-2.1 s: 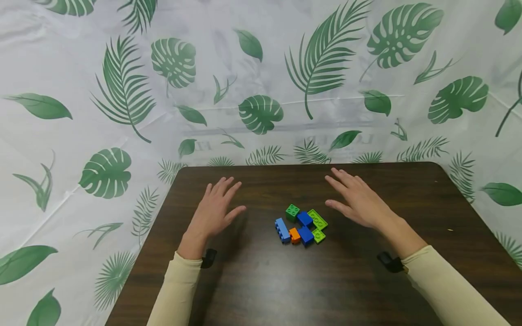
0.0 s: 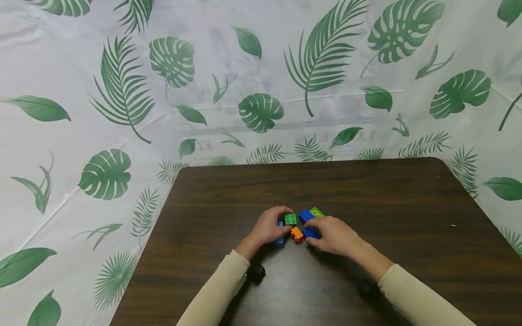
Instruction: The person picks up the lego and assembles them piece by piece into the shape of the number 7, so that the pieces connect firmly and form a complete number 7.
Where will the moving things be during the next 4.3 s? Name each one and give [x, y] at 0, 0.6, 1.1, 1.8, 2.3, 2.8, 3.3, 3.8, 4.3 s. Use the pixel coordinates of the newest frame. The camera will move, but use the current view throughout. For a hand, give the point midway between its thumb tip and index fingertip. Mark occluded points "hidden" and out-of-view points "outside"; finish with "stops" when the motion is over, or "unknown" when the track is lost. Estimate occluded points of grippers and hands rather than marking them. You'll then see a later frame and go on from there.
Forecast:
dark blue square brick: [311, 233] [305, 214] [292, 211] stops
right hand: [307, 235] [308, 216] [296, 214] [293, 211] [292, 212] [292, 212] [300, 210] [304, 217] [307, 208]

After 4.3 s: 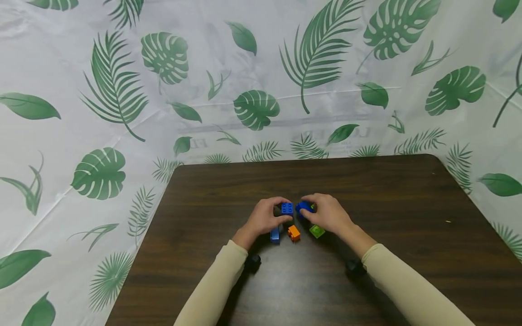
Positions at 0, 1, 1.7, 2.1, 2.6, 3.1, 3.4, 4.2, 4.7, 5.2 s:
dark blue square brick: [304, 209] [289, 201] stops
long lime green plate: [309, 211] [309, 211] [309, 211] [309, 211] [309, 211] [309, 211] [309, 211] [314, 212] [318, 209] [303, 191]
right hand: [303, 206] [291, 201] [291, 203] [290, 204] [290, 204] [290, 204] [294, 202] [319, 214] [323, 209] [310, 195]

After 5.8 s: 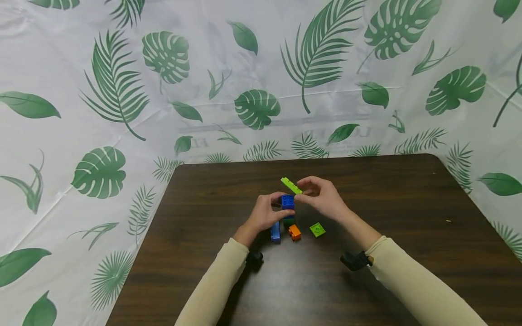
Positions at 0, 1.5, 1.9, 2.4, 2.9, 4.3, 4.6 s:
long lime green plate: [291, 187] [281, 199] stops
small lime green square plate: [317, 229] [317, 229] [317, 229] [317, 229] [317, 229] [315, 227] [297, 233]
left hand: [295, 205] [295, 207] [295, 207] [295, 208] [295, 207] [263, 216] [270, 226]
right hand: [299, 191] [289, 204] [290, 204] [290, 204] [300, 198] [314, 230] [297, 234]

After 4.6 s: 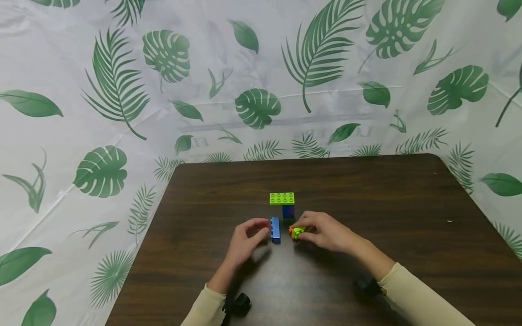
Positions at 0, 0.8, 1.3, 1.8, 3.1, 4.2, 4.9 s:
small lime green square plate: [298, 233] [262, 234] [256, 231] [258, 228] [264, 199] [264, 203] [265, 204]
long light blue brick: [275, 229] [275, 228] [280, 229] [283, 241] [282, 191] [270, 195] [270, 195]
left hand: [270, 225] [266, 233] [260, 228] [261, 225] [266, 194] [267, 189] [269, 189]
right hand: [297, 234] [276, 235] [283, 241] [288, 239] [286, 193] [274, 196] [274, 191]

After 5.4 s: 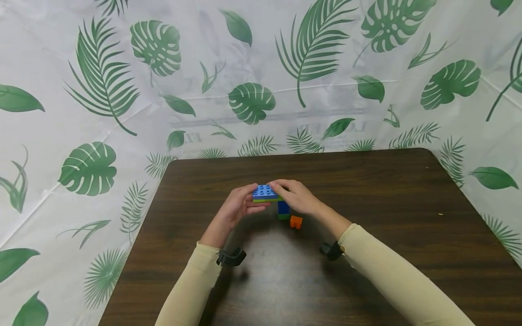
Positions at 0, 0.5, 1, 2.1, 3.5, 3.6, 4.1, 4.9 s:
right hand: [272, 185] [272, 186] [270, 186] [270, 185] [296, 220] stops

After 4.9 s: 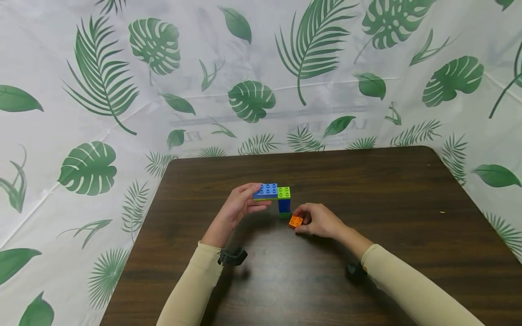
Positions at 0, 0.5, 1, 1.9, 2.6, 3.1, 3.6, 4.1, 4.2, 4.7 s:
green square brick: [285, 215] [285, 215] [285, 215] [285, 215] [285, 215] [285, 215] [285, 215] [288, 218] [292, 223] [298, 239]
dark blue square brick: [285, 209] [285, 209] [285, 209] [285, 209] [285, 209] [285, 209] [285, 209] [288, 209] [291, 212] [297, 223]
dark blue square brick: [285, 202] [285, 202] [285, 202] [285, 202] [285, 202] [285, 202] [285, 202] [288, 201] [290, 201] [294, 209]
long light blue brick: [266, 190] [267, 191] [266, 191] [267, 191] [267, 191] [267, 191] [268, 191] [268, 189] [271, 188] [275, 195]
orange square brick: [296, 222] [297, 219] [296, 202] [285, 189] [285, 190] [285, 189] [285, 190] [287, 186] [289, 185] [292, 193]
left hand: [265, 185] [266, 185] [266, 186] [266, 186] [267, 187] [267, 186] [265, 186] [260, 189] [261, 188] [266, 197]
right hand: [297, 223] [298, 219] [298, 201] [286, 192] [285, 193] [286, 192] [286, 193] [290, 187] [292, 184] [298, 193]

